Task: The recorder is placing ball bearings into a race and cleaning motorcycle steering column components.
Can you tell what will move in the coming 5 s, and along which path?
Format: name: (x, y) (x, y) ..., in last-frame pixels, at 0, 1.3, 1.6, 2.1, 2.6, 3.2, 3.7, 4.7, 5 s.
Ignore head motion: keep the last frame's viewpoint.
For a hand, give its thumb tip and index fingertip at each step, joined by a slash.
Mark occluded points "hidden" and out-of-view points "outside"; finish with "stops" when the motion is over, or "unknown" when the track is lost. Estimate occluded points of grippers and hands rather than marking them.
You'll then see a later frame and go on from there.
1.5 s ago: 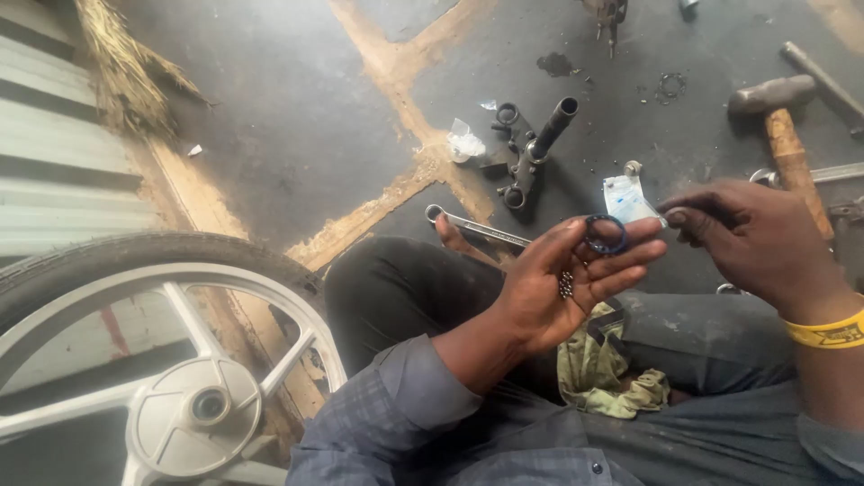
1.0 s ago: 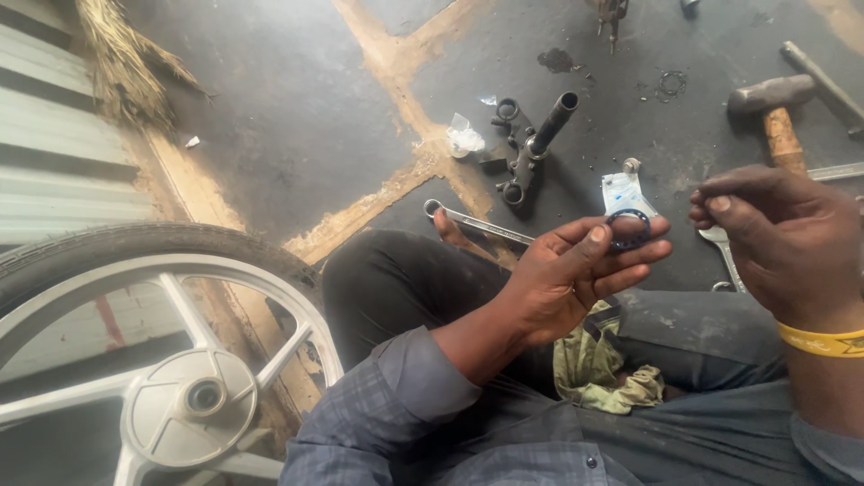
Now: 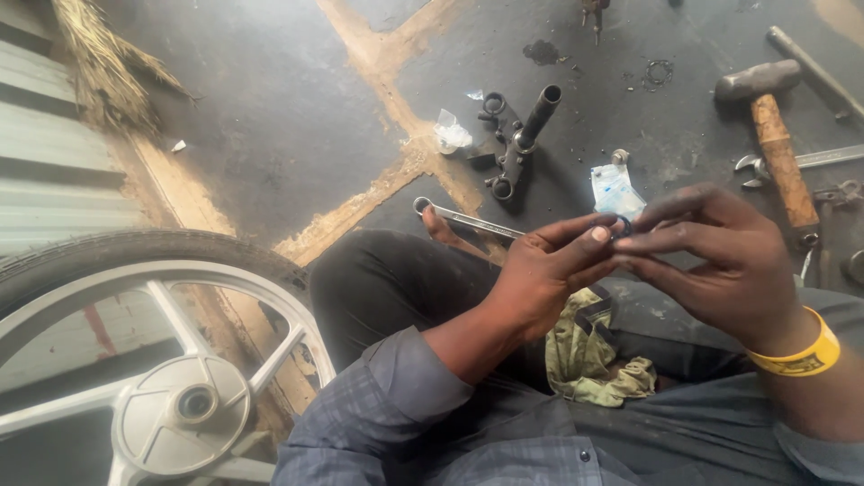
blue bearing cage ring: (620, 228) (643, 270) (599, 233) (505, 210) (514, 227) (550, 220) (559, 216) (569, 212) (588, 219)
left hand: (596, 230)/(613, 222) (624, 256)/(640, 255) (588, 230)/(620, 247) (505, 203)/(528, 229) (508, 209)/(537, 250) (532, 211)/(548, 226) (543, 210)/(562, 223) (554, 210)/(573, 221) (571, 220)/(591, 219)
right hand: (624, 263)/(625, 239) (643, 258)/(639, 248) (766, 148)/(749, 152) (677, 207)/(685, 195) (716, 173)/(729, 165) (658, 165)/(667, 158) (625, 180)/(630, 165) (621, 186)/(632, 171) (622, 151)/(628, 142)

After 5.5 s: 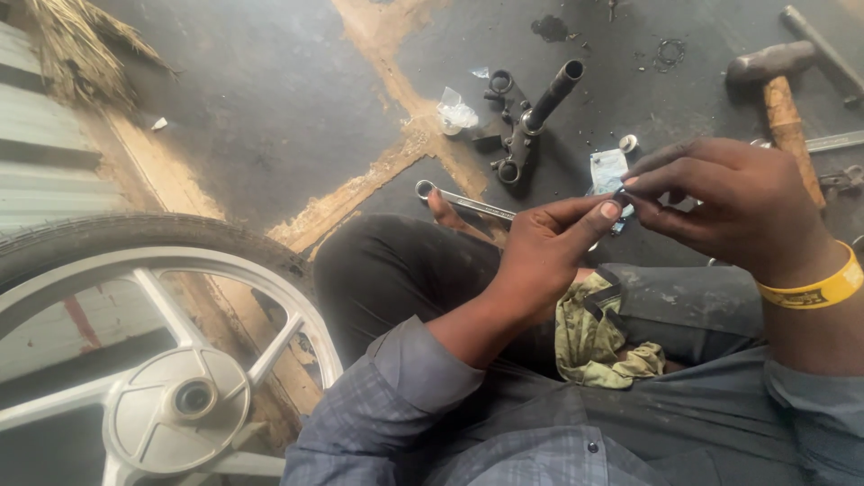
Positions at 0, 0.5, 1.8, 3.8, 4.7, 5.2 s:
blue bearing cage ring: (621, 201) (627, 207) (613, 176) (549, 223) (539, 207) (540, 210)
green cleaning rag: (599, 337) (599, 337) (599, 337) hidden (598, 172) (598, 172)
left hand: (609, 213)/(622, 203) (619, 218)/(622, 201) (580, 182)/(607, 180) (534, 226)/(555, 222) (528, 210)/(542, 215) (526, 211)/(547, 209)
right hand: (632, 208)/(638, 186) (640, 206)/(642, 192) (606, 155)/(607, 144) unknown

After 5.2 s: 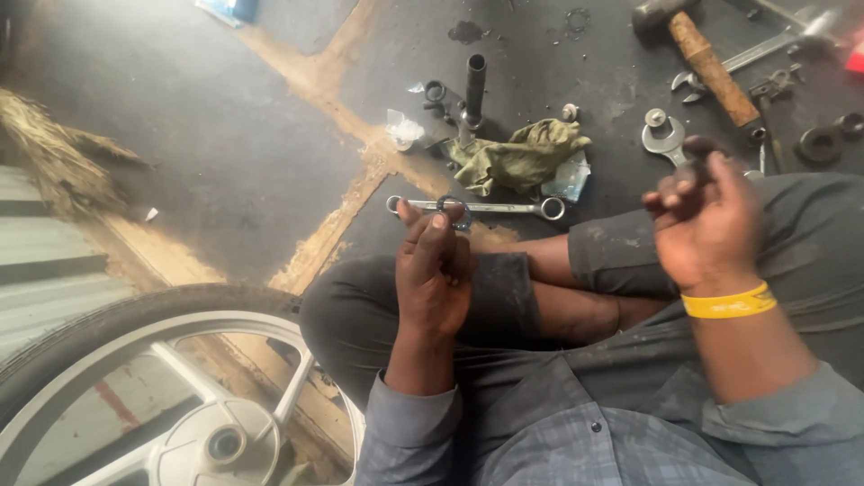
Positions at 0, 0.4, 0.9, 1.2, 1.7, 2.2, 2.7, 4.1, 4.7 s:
blue bearing cage ring: (452, 213) (468, 210) (473, 213) (480, 209) (493, 223) (510, 226) (534, 223) (455, 225) (488, 230)
bunch of small steel ball bearings: hidden hidden hidden hidden hidden hidden hidden (472, 263) (490, 269)
left hand: (438, 218)/(460, 210) (450, 221)/(471, 216) (455, 217)/(476, 211) (461, 214)/(482, 206) (477, 228)/(494, 225) (493, 230)/(510, 224) (518, 228)/(527, 222) (448, 227)/(469, 220) (475, 226)/(498, 227)
right hand: (709, 161)/(688, 159) (553, 202)/(543, 186) (508, 209)/(507, 199) (504, 212)/(504, 212) (508, 209)/(513, 199) (580, 194)/(566, 189) (555, 210)/(552, 197) (547, 214)/(537, 197) (536, 200)/(504, 216)

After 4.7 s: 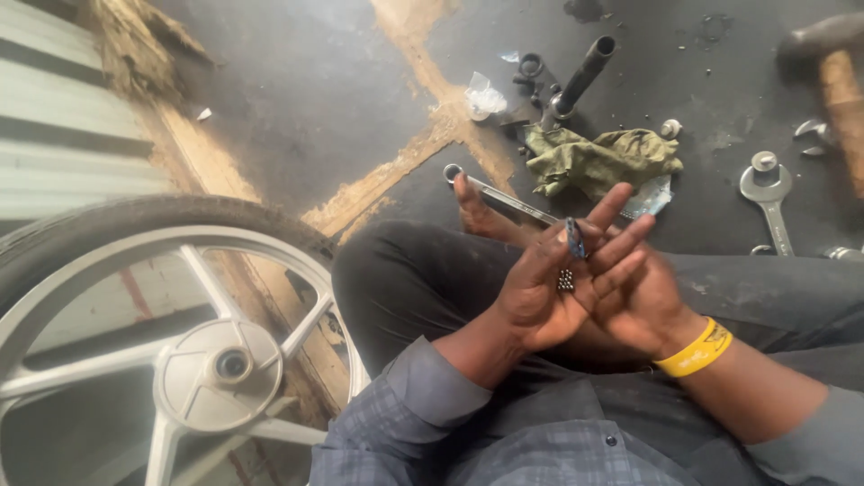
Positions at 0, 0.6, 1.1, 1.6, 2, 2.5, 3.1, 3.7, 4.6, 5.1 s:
blue bearing cage ring: (575, 239) (590, 232) (584, 211) (599, 217) (612, 227) (627, 241) (621, 241) (586, 239) (566, 231) (618, 246)
bunch of small steel ball bearings: (564, 281) (558, 275) (553, 275) (559, 281) (561, 282) (564, 283) (566, 284) (558, 280) stops
left hand: (562, 231)/(588, 239) (573, 233)/(589, 234) (568, 228)/(585, 219) (580, 234)/(597, 225) (591, 240)/(606, 231) (604, 250)/(621, 243) (595, 242)/(616, 240) (573, 238)/(595, 239) (549, 231)/(565, 229) (603, 258)/(615, 250)
right hand: (626, 217)/(585, 223) (649, 210)/(634, 200) (648, 205)/(632, 185) (655, 223)/(648, 205) (662, 228)/(662, 205) (644, 239)/(647, 226) (646, 236)/(651, 210) (568, 303)/(569, 279) (583, 291)/(593, 266) (631, 238)/(637, 220)

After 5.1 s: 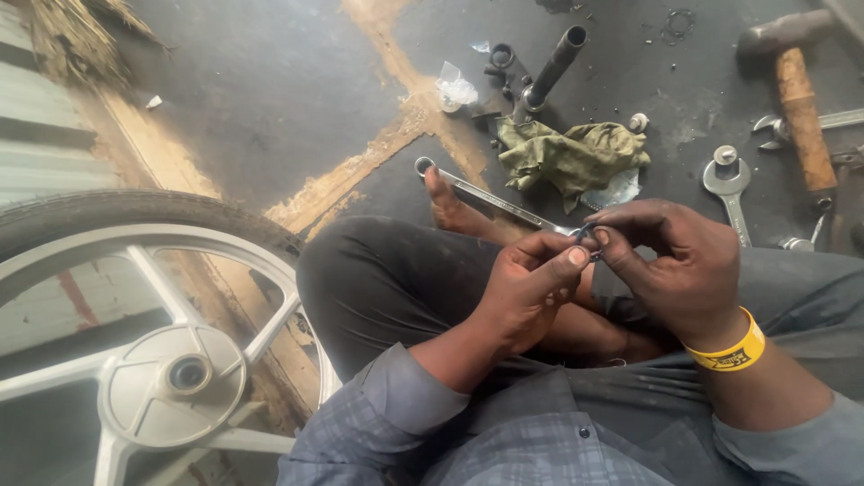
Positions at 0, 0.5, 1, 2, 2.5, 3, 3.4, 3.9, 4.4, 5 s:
blue bearing cage ring: (590, 242) (595, 239) (581, 228) (577, 228) (576, 228) (598, 236) (602, 239) (570, 222) (577, 223) (587, 223)
left hand: (576, 254)/(588, 245) (576, 252)/(585, 246) (558, 241)/(571, 237) (558, 234)/(582, 230) (553, 233)/(570, 228) (582, 256)/(597, 246) (582, 257)/(599, 244) (546, 227)/(572, 224) (554, 233)/(575, 231) (568, 243)/(573, 227)
right hand: (602, 234)/(608, 215) (608, 232)/(614, 220) (607, 225)/(613, 199) (549, 295)/(560, 274) (588, 286)/(591, 262) (610, 237)/(617, 224) (621, 232)/(640, 203) (566, 290)/(558, 257) (552, 290)/(556, 268) (601, 222)/(614, 212)

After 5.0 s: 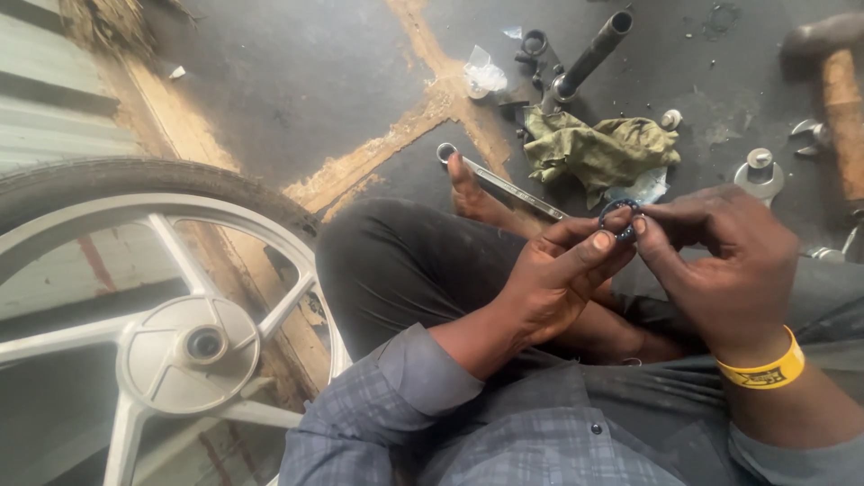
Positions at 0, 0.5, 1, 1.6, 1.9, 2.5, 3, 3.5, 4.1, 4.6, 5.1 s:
blue bearing cage ring: (621, 220) (632, 231) (631, 231) (596, 216) (599, 213) (608, 220) (611, 224) (616, 227) (596, 210) (591, 214) (608, 219)
left hand: (598, 240)/(605, 224) (609, 249)/(622, 234) (603, 244)/(617, 233) (567, 212)/(586, 212) (568, 210)/(591, 211) (577, 216)/(594, 216) (583, 221)/(592, 222) (588, 224)/(593, 228) (566, 206)/(572, 216) (559, 205)/(565, 224) (575, 219)/(582, 221)
right hand: (638, 220)/(652, 210) (649, 226)/(656, 222) (648, 226)/(649, 216) (563, 288)/(558, 261) (563, 285)/(561, 261) (613, 210)/(629, 204) (619, 215)/(633, 202) (628, 215)/(647, 195) (615, 259)/(611, 240) (563, 283)/(566, 261) (625, 221)/(639, 211)

